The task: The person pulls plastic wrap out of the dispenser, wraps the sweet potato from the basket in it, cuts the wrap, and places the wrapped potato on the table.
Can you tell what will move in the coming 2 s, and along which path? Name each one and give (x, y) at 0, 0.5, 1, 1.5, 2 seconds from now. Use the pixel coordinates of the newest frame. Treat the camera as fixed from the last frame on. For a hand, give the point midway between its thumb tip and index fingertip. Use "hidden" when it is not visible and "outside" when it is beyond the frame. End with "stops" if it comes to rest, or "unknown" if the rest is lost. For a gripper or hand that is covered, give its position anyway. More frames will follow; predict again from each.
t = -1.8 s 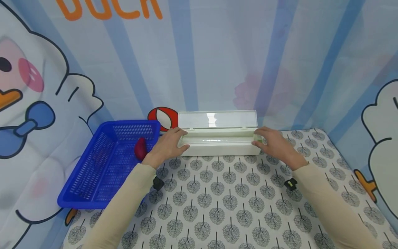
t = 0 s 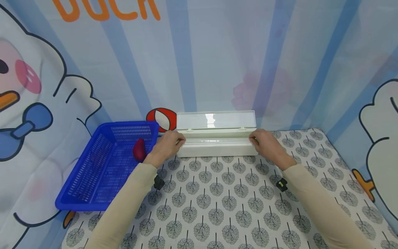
left hand: (186, 140) (186, 139) (185, 136) (184, 134) (183, 130)
right hand: (246, 139) (247, 137) (247, 134) (248, 132) (249, 128)

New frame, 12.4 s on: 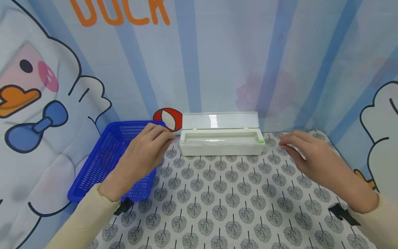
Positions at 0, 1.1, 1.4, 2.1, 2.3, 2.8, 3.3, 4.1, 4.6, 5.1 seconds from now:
clear plastic wrap sheet: (225, 141) (224, 152) (224, 155) (224, 164) (224, 166) (225, 170) (225, 174) (224, 176) stops
left hand: (175, 139) (177, 159) (177, 164) (179, 175) (180, 178) (181, 189) (185, 197) stops
right hand: (274, 145) (270, 165) (268, 169) (265, 185) (264, 188) (264, 196) (262, 203) (260, 205) (257, 205) (256, 203)

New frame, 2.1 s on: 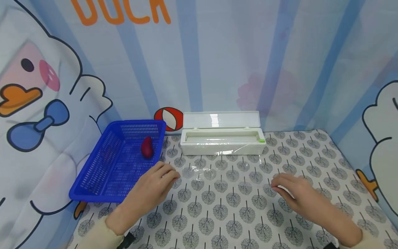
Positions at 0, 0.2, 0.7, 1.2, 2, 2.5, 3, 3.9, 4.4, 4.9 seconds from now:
clear plastic wrap sheet: (225, 163) (225, 165) (225, 170) (226, 174) (225, 176) stops
left hand: (180, 174) (180, 178) (182, 188) (186, 196) (186, 199) (186, 199) (186, 199) (183, 202) (183, 199) (182, 188)
right hand: (265, 184) (265, 188) (265, 196) (263, 203) (261, 205) (258, 204) stops

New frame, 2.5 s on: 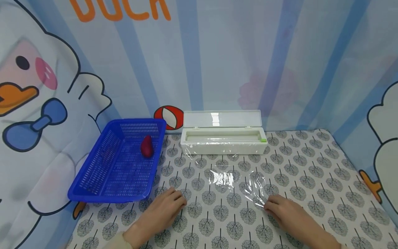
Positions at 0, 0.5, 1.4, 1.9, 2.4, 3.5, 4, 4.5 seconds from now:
left hand: (186, 199) (186, 199) (183, 203) (183, 199) (182, 188) (168, 155) (161, 141) (155, 134)

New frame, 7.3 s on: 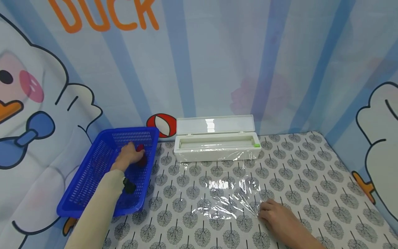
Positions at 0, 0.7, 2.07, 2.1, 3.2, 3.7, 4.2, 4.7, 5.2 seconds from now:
purple-red sweet potato: (142, 156) (142, 152) (136, 148) (136, 148) (134, 146) (140, 145) (145, 145) (151, 146) (160, 149)
left hand: (142, 146) (145, 150) (140, 146) (140, 146) (140, 143) (146, 142) (152, 142) (157, 144) (166, 146)

